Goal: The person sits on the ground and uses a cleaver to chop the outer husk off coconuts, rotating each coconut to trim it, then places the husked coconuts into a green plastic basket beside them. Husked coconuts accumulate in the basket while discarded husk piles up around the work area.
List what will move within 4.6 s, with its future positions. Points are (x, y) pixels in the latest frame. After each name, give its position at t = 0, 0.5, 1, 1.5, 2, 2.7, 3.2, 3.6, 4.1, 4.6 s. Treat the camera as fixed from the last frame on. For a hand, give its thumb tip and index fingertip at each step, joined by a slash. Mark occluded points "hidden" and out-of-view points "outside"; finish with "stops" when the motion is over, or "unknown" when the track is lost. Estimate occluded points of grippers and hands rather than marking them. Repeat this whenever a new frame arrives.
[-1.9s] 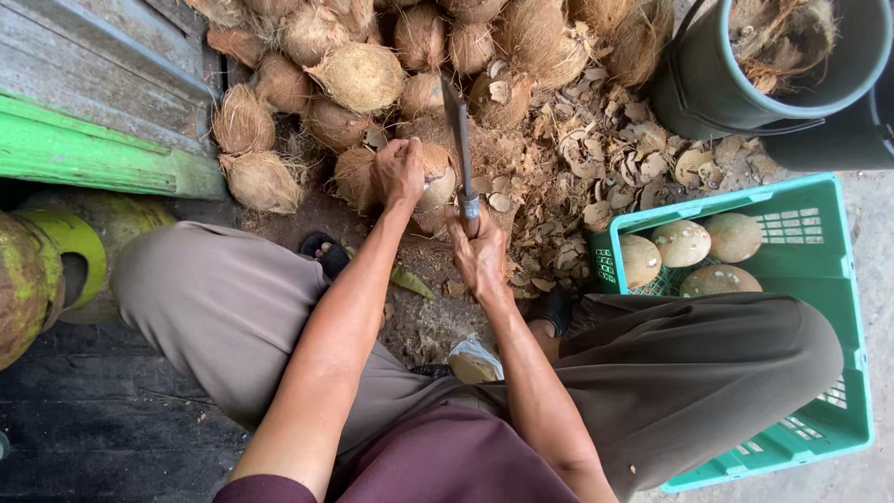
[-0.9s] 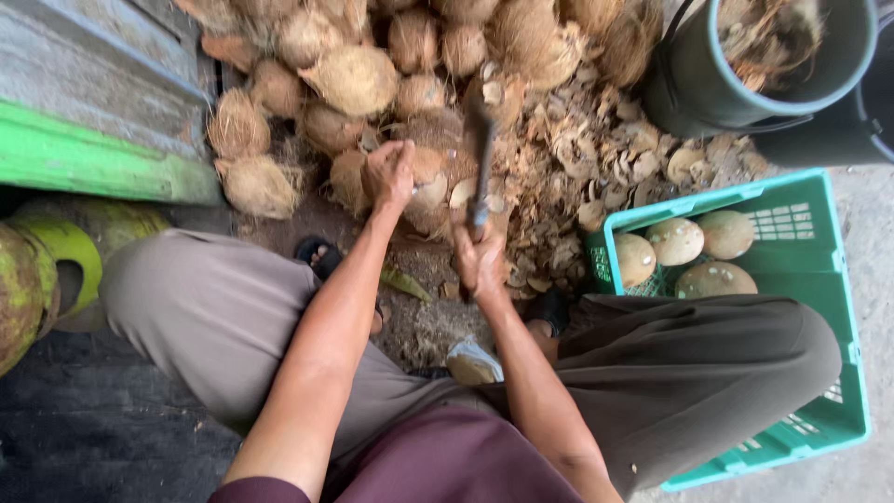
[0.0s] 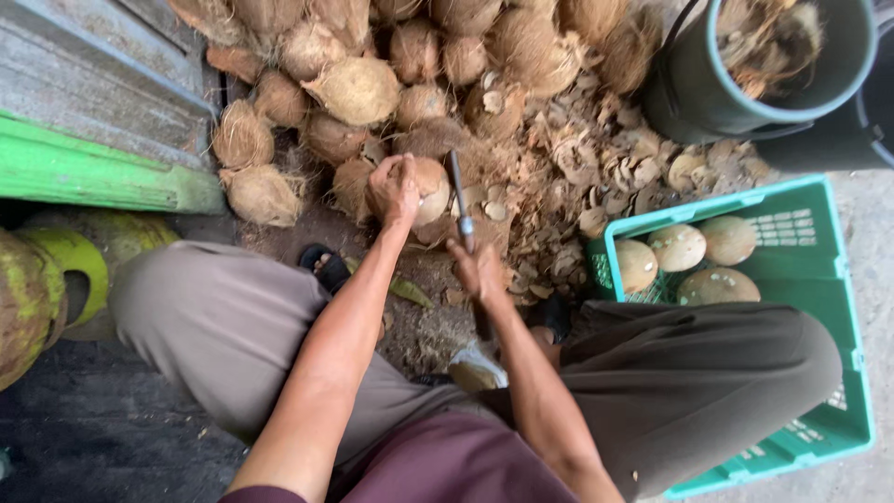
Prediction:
cleaver with wooden handle: (464, 219) (491, 203) (509, 194) (515, 187) (471, 218) (470, 211) (478, 203) (469, 203) (477, 199) (510, 200)
left hand: (409, 151)/(408, 159) (424, 141)/(430, 147) (419, 145)/(421, 155) (421, 148)/(420, 156) (429, 155)/(421, 161) (415, 157)/(409, 150) (416, 143)/(412, 148) (418, 144)/(415, 149) (421, 147)/(417, 154) (407, 145)/(407, 157)
right hand: (449, 242)/(455, 257) (474, 228)/(486, 245) (479, 222)/(486, 241) (475, 221)/(477, 238) (460, 234)/(465, 241) (455, 235)/(467, 249) (462, 229)/(471, 245) (459, 237)/(467, 250) (460, 228)/(468, 242) (473, 220)/(477, 242)

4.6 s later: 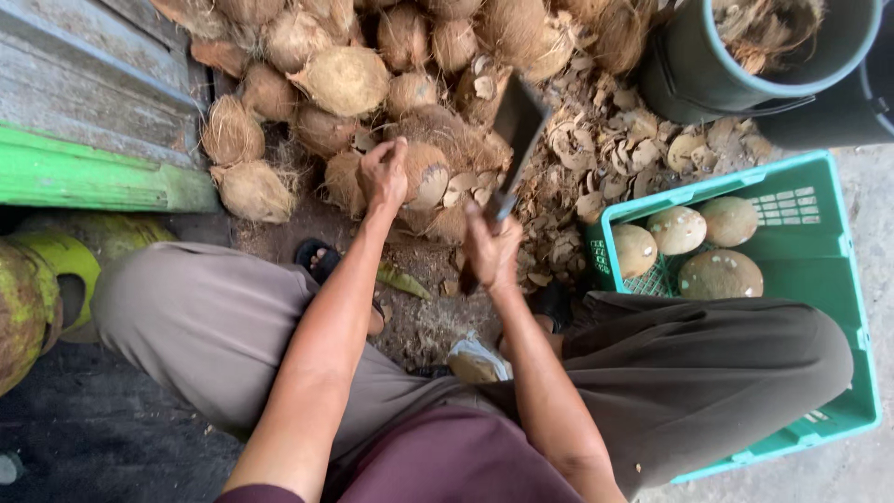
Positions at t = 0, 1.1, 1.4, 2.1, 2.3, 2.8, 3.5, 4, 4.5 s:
cleaver with wooden handle: (506, 189) (469, 191) (465, 209) (468, 213) (470, 207) (478, 187) (462, 195) (480, 191) (467, 200)
right hand: (469, 211)/(474, 233) (448, 219)/(455, 233) (453, 229)/(458, 243) (453, 240)/(463, 245) (454, 229)/(460, 234) (458, 213)/(470, 232) (449, 209)/(458, 230) (462, 211)/(472, 227) (448, 221)/(460, 240)

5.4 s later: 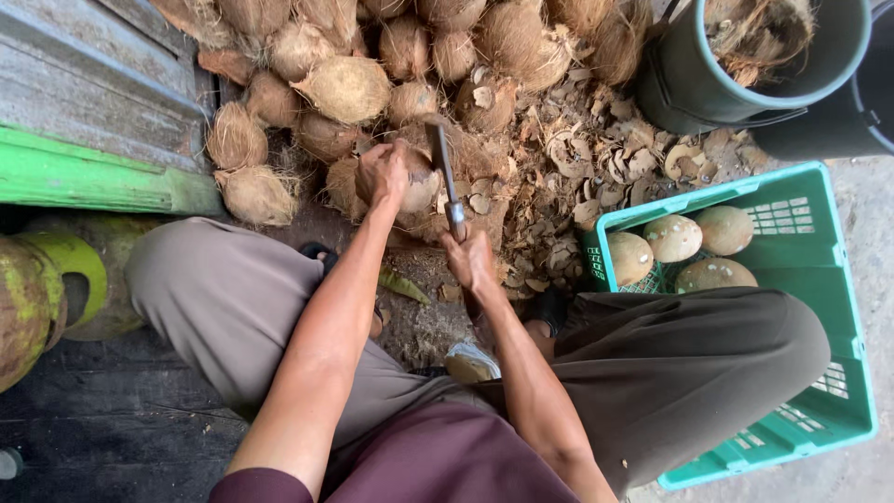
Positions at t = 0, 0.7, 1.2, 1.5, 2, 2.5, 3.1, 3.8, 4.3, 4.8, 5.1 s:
cleaver with wooden handle: (453, 203) (461, 208) (480, 188) (468, 205) (476, 215) (492, 196) (471, 210) (463, 217) (558, 188) (491, 193) (454, 207)
partly shelled coconut: (402, 179) (410, 182) (407, 177) (420, 181) (417, 184) (417, 186) (421, 185) (415, 177) (407, 181) stops
left hand: (396, 140)/(399, 153) (398, 147)/(404, 161) (393, 141)/(390, 155) (406, 146)/(410, 152) (415, 154)/(409, 155) (413, 158)/(407, 161) (424, 160)/(415, 160) (407, 143)/(377, 141) (415, 152)/(398, 145) (396, 135)/(400, 143) (394, 134)/(397, 145)
right hand: (438, 226)/(447, 239) (453, 224)/(459, 242) (461, 212)/(470, 221) (457, 224)/(468, 233) (461, 231)/(469, 250) (468, 224)/(477, 245) (456, 235)/(457, 248) (446, 240)/(459, 258) (529, 202)/(529, 218) (472, 214)/(481, 226) (441, 227)/(447, 240)

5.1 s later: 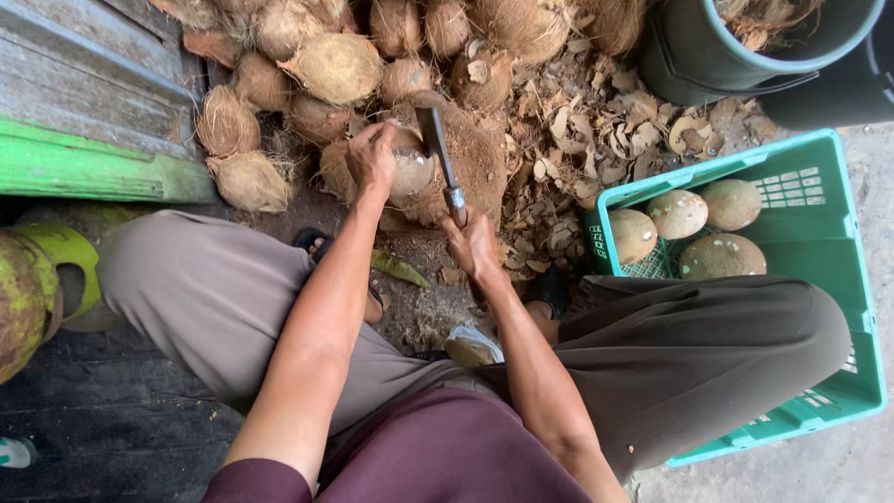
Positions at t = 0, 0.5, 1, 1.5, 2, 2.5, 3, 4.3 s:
cleaver with wooden handle: (453, 190) (456, 179) (469, 172) (454, 189) (461, 192) (467, 192) (468, 193) (461, 180)
left hand: (390, 117)/(394, 128) (389, 125)/(392, 135) (393, 119)/(399, 132) (390, 131)/(390, 140) (397, 131)/(396, 121) (396, 129)/(399, 142) (399, 134)/(399, 141) (393, 137)/(394, 147)
right hand: (440, 210)/(447, 224) (439, 204)/(451, 222) (444, 198)/(453, 214) (444, 215)/(448, 226) (448, 217)/(456, 232) (457, 218)/(457, 228) (451, 210)/(465, 230) (452, 210)/(453, 218)

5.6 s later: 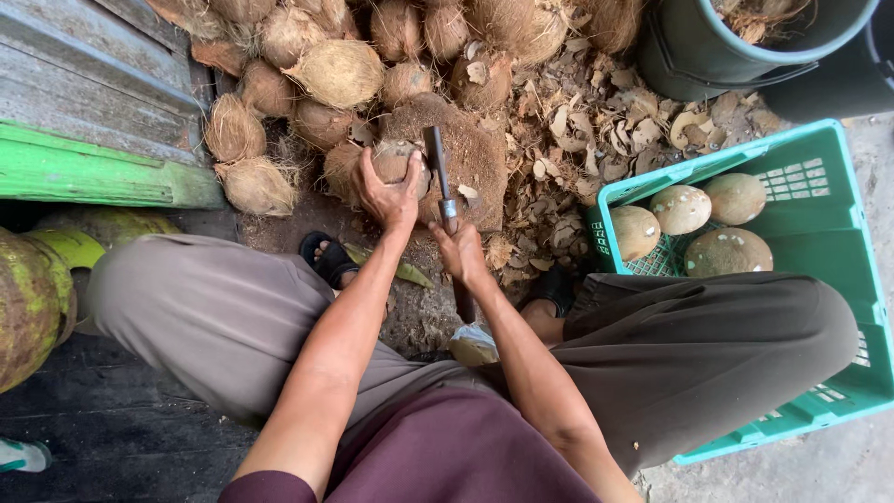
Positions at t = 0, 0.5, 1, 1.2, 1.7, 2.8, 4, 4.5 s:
cleaver with wooden handle: (447, 204) (549, 169) (475, 198) (499, 181) (496, 193) (473, 199) (490, 195) (468, 202)
partly shelled coconut: (397, 172) (416, 175) (422, 172) (424, 171) (425, 174) stops
left hand: (418, 155)/(368, 144) (433, 162)/(410, 145) (416, 136)/(421, 148) (414, 136)/(419, 146) (415, 141)/(420, 144) (403, 147)/(406, 148) (412, 143)/(410, 147) (414, 148)/(412, 159)
right hand: (435, 222)/(442, 237) (520, 185)/(523, 205) (459, 219)/(471, 236) (473, 210)/(482, 232) (467, 212)/(471, 225) (457, 226)/(469, 246) (460, 207)/(468, 229) (454, 226)/(458, 240)

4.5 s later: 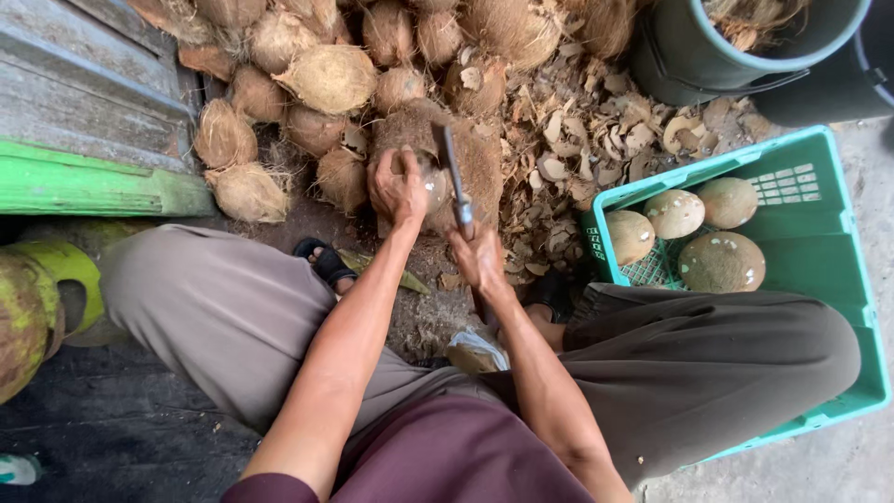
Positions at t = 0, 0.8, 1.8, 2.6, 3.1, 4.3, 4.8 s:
cleaver with wooden handle: (462, 205) (469, 207) (480, 184) (478, 185) (463, 206) (447, 208) (443, 200)
partly shelled coconut: (415, 183) (412, 183) (408, 184) (404, 183) (405, 182) (397, 180) (386, 173)
left hand: (407, 152)/(406, 162) (406, 154)/(393, 151) (416, 157)/(394, 159) (405, 158)/(388, 152) (404, 159)/(388, 155) (402, 155)/(380, 146) (386, 143)/(375, 136)
right hand: (449, 230)/(453, 244) (452, 225)/(461, 242) (459, 211)/(470, 231) (454, 214)/(459, 231) (445, 223)/(447, 234) (431, 232)/(437, 242) (426, 219)/(440, 226)

